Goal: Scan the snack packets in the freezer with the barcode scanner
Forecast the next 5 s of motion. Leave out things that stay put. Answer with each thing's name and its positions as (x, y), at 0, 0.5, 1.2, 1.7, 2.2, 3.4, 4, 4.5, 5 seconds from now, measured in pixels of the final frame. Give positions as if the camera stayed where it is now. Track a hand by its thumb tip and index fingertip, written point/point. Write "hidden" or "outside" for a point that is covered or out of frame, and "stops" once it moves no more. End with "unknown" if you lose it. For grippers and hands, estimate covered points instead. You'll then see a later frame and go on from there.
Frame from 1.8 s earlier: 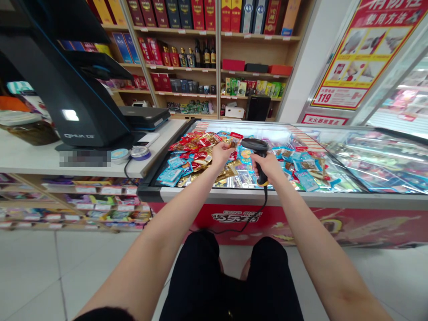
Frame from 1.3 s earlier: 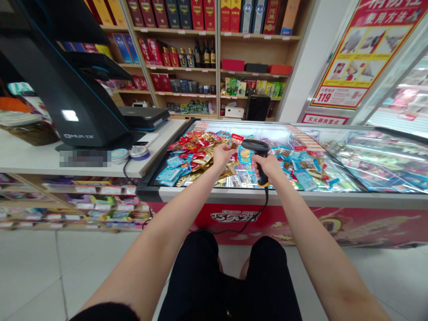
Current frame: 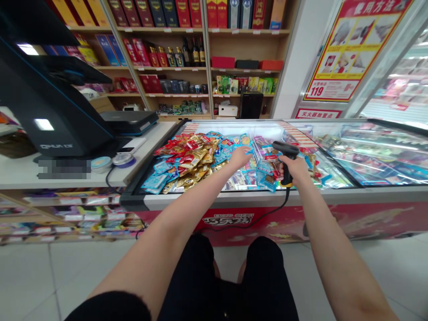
black barcode scanner: (288, 155) (253, 157) (234, 154) (238, 150) (245, 153) (278, 151) (297, 154) (270, 157) (240, 159)
red snack packet: hidden hidden (197, 140) (211, 140) (224, 144) (248, 145) (272, 153) hidden hidden
left hand: (250, 155)/(252, 150) (190, 145)/(192, 146) (195, 147)/(194, 144) (212, 153)/(210, 148) (224, 157)/(220, 153) (249, 155)/(246, 151) (265, 161)/(263, 150) (222, 154)/(224, 148) (196, 160)/(189, 160)
right hand: (276, 158)/(282, 161) (243, 160)/(251, 162) (226, 159)/(231, 161) (229, 155)/(236, 157) (235, 158)/(243, 161) (269, 155)/(274, 160) (285, 156)/(291, 159) (259, 159)/(266, 163) (231, 164)/(238, 168)

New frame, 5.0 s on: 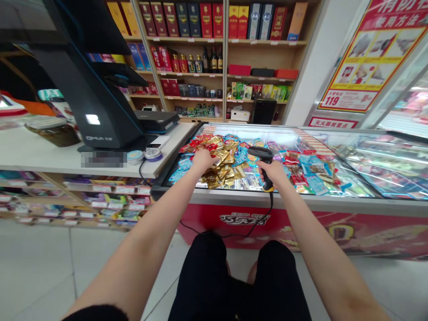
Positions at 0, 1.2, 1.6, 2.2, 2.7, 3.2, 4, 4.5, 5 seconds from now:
black barcode scanner: (263, 160) (262, 159) (265, 160) (270, 158) (266, 156) (268, 157) (284, 158) (330, 158) hidden
red snack packet: hidden (223, 160) (243, 167) (244, 153) (236, 144) (238, 145) (251, 146) (293, 148) (293, 156)
left hand: (218, 159)/(210, 158) (218, 155)/(217, 147) (246, 171)/(245, 167) (247, 164)/(242, 160) (236, 153)/(234, 156) (239, 154)/(235, 158) (250, 154)/(247, 157) (292, 151)/(291, 151) (275, 152)/(277, 148)
right hand: (254, 164)/(261, 167) (253, 163)/(259, 166) (255, 165)/(261, 168) (259, 163)/(266, 165) (256, 163)/(262, 166) (258, 163)/(265, 168) (274, 162)/(281, 165) (316, 160)/(322, 163) unknown

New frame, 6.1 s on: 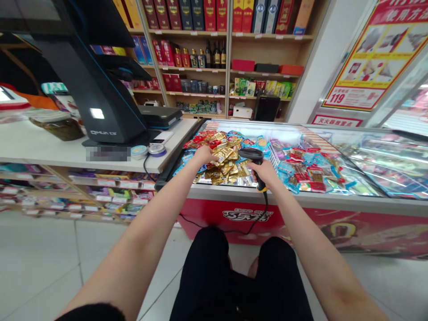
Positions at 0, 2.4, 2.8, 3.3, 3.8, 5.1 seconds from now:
black barcode scanner: (254, 160) (272, 161) (321, 162) (332, 165) (297, 159) (261, 158)
gold snack packet: (221, 156) (245, 147) (281, 151) (315, 164) stops
left hand: (217, 161)/(213, 158) (243, 148)/(238, 148) (278, 150)/(273, 149) (293, 154)/(295, 151) (244, 145)/(246, 143) (229, 158)/(216, 151)
right hand: (246, 165)/(252, 166) (266, 169)/(269, 169) (310, 165)/(316, 170) (319, 168)/(325, 174) (287, 164)/(293, 167) (254, 166)/(260, 166)

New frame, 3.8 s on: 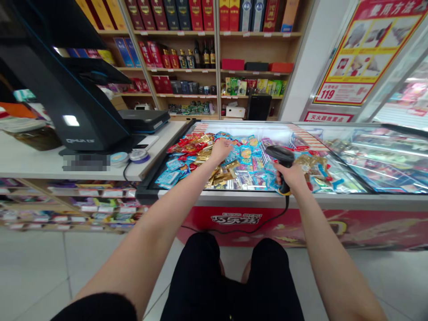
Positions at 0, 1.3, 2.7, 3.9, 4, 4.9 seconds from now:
black barcode scanner: (282, 160) (245, 161) (246, 162) (257, 163) (258, 163) (322, 161)
gold snack packet: hidden (212, 158) (216, 155) (229, 153) (230, 152) (295, 152)
left hand: (230, 148)/(233, 145) (216, 162)/(203, 155) (215, 158)/(213, 156) (221, 156)/(221, 152) (223, 156)/(223, 153) (286, 152)/(285, 148)
right hand: (272, 166)/(278, 169) (237, 170)/(243, 170) (241, 170)/(245, 170) (250, 169)/(254, 172) (252, 169)/(257, 172) (308, 164)/(316, 168)

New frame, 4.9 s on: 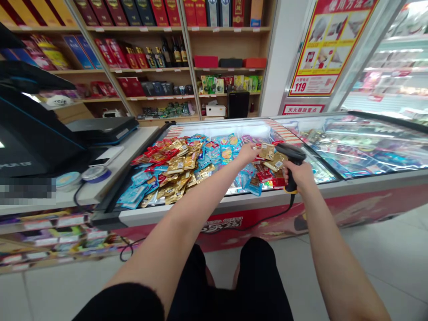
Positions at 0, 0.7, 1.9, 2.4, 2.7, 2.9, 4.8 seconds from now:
black barcode scanner: (292, 158) (242, 163) (213, 171) (212, 172) (213, 171) (208, 174) (260, 163)
gold snack packet: hidden hidden (175, 170) (170, 175) (169, 171) (171, 166) (217, 158)
left hand: (260, 151)/(259, 147) (192, 157)/(195, 156) (178, 175)/(172, 171) (175, 174)/(168, 171) (178, 168)/(170, 167) (181, 162)/(170, 162) (218, 157)/(213, 155)
right hand: (280, 162)/(288, 165) (233, 169)/(240, 171) (205, 179)/(213, 181) (205, 180)/(212, 183) (206, 180)/(213, 183) (204, 184)/(209, 183) (252, 169)/(258, 172)

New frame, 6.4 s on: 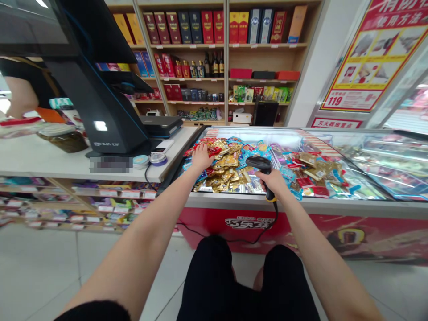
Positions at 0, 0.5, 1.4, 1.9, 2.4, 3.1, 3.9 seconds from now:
black barcode scanner: (262, 168) (259, 168) (264, 168) (268, 168) (271, 167) (280, 168) (334, 170)
red snack packet: hidden (213, 152) (231, 151) (243, 153) (245, 154) (250, 153) (298, 159)
left hand: (213, 157)/(209, 147) (206, 157)/(208, 147) (230, 159)/(227, 159) (241, 161)/(239, 165) (240, 162)/(239, 167) (248, 162)/(248, 162) (296, 163)/(300, 160)
right hand: (254, 174)/(259, 176) (251, 174)/(257, 177) (256, 174)/(260, 175) (258, 173)/(264, 176) (262, 173)/(268, 179) (269, 170)/(277, 176) (321, 169)/(327, 175)

